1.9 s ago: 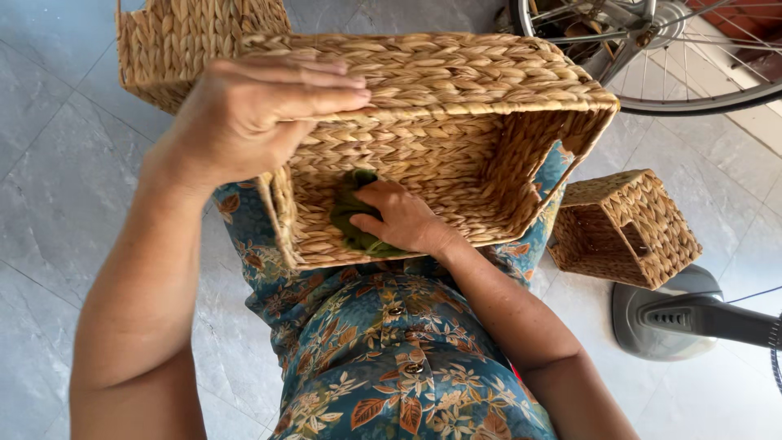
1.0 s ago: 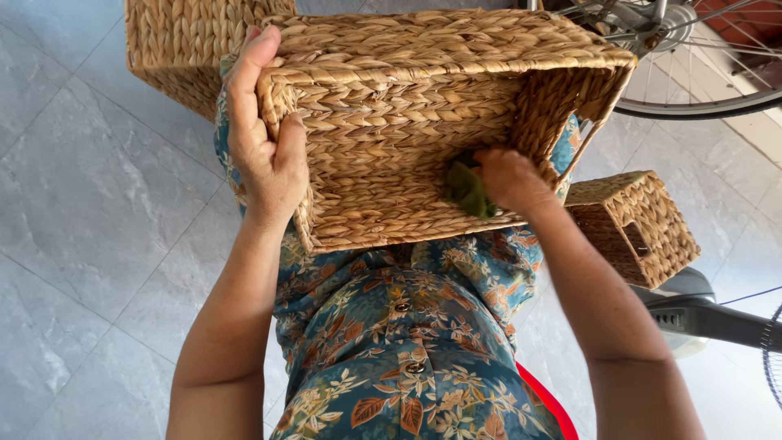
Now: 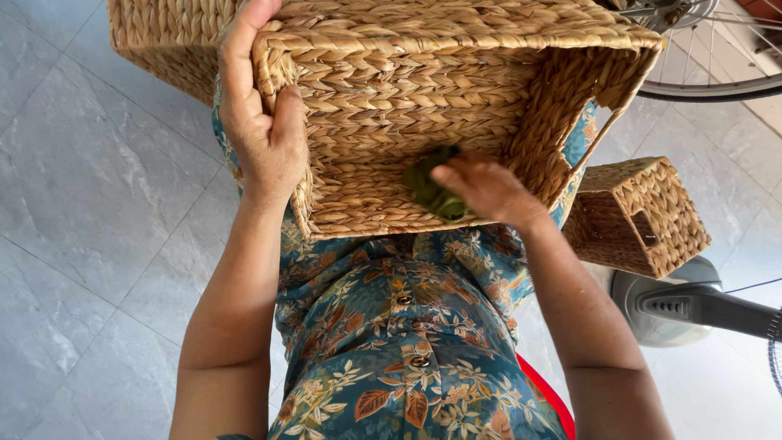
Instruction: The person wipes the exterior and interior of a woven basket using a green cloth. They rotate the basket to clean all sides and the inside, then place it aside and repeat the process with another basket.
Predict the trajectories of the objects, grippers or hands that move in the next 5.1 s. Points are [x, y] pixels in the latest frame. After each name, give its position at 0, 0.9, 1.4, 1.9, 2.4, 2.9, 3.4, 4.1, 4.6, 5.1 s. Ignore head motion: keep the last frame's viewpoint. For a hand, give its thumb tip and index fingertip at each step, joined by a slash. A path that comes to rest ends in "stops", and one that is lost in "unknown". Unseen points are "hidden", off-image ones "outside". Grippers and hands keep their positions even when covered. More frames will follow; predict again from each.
rectangular woven basket: [440, 116] [438, 114] [433, 115] [425, 120] [431, 116] [437, 128] [431, 125] [425, 138] [414, 138] [443, 144]
green cloth: [435, 185] [446, 171] [386, 174] [420, 188] [416, 170] [317, 99] [480, 89] [463, 92] [311, 108] [461, 117]
left hand: [280, 87]/[264, 21] [281, 89]/[266, 20] [277, 91]/[258, 16] [272, 88]/[254, 20] [279, 88]/[245, 18] [282, 93]/[259, 18] [291, 93]/[264, 21] [287, 105]/[261, 32] [280, 112]/[251, 41] [298, 99]/[277, 16]
right hand: [439, 177]/[449, 175] [441, 170]/[463, 159] [397, 186]/[388, 175] [413, 187]/[412, 169] [415, 159]/[415, 145] [328, 137]/[320, 76] [503, 106]/[517, 63] [490, 105]/[494, 55] [323, 150]/[323, 116] [476, 140]/[494, 87]

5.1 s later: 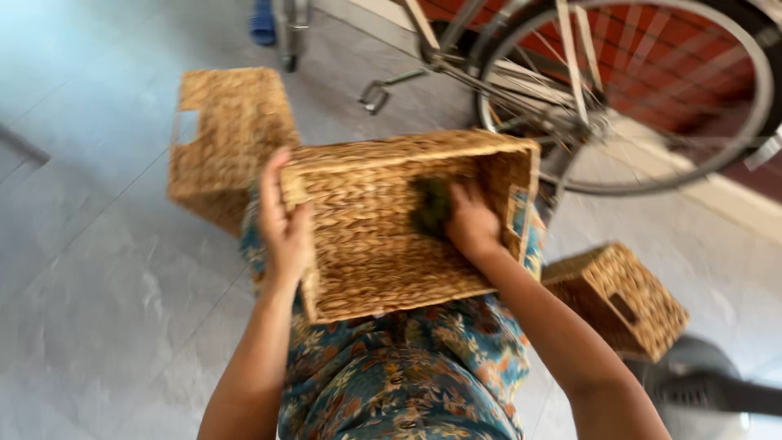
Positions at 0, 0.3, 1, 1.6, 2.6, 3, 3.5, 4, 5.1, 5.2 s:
rectangular woven basket: [409, 222] [399, 219] [390, 212] [399, 221] [406, 220] [406, 217] [412, 222] [407, 217] stops
green cloth: [433, 207] [401, 208] [414, 221] [365, 254] [353, 204] [427, 196] [358, 202] [432, 201] [443, 199] [442, 202]
left hand: [300, 205]/[284, 156] [295, 202]/[274, 155] [288, 202]/[263, 158] [287, 210]/[266, 162] [292, 208]/[268, 159] [296, 204]/[271, 159] [296, 211]/[273, 162] [300, 208]/[278, 161] [302, 209]/[284, 161] [301, 208]/[284, 161]
right hand: [449, 223]/[453, 181] [401, 234]/[406, 198] [435, 236]/[424, 196] [339, 284]/[326, 252] [358, 240]/[320, 220] [450, 205]/[428, 184] [341, 237]/[316, 206] [452, 193]/[438, 173] [453, 211]/[452, 192] [446, 210]/[445, 190]

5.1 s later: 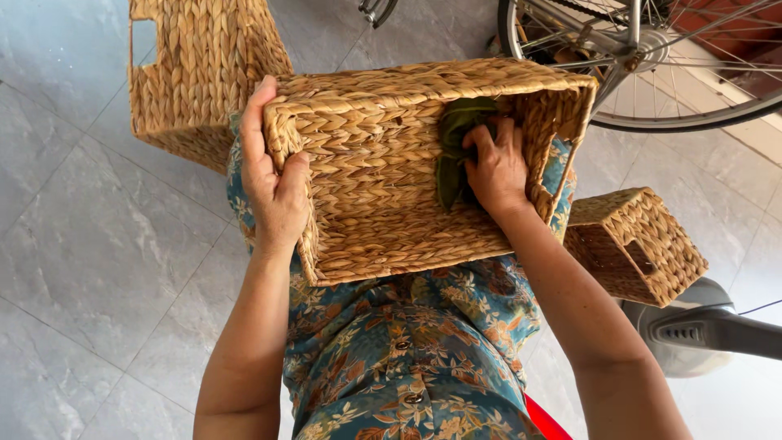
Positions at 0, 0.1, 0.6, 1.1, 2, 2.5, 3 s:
rectangular woven basket: [422, 167] [424, 169] [423, 166] [421, 168] [414, 166] [420, 165] [400, 166]
green cloth: [459, 147] [459, 150] [387, 149] [428, 142] [431, 162] [385, 144] [429, 164]
left hand: [296, 156]/[272, 96] [296, 156]/[272, 96] [294, 160]/[271, 101] [291, 156]/[266, 98] [284, 157]/[259, 101] [295, 155]/[269, 97] [280, 152]/[259, 95]
right hand: [470, 161]/[471, 139] [462, 159]/[463, 137] [398, 156]/[382, 138] [433, 175]/[431, 171] [430, 173]/[426, 149] [404, 148]/[392, 123] [437, 196]/[437, 162]

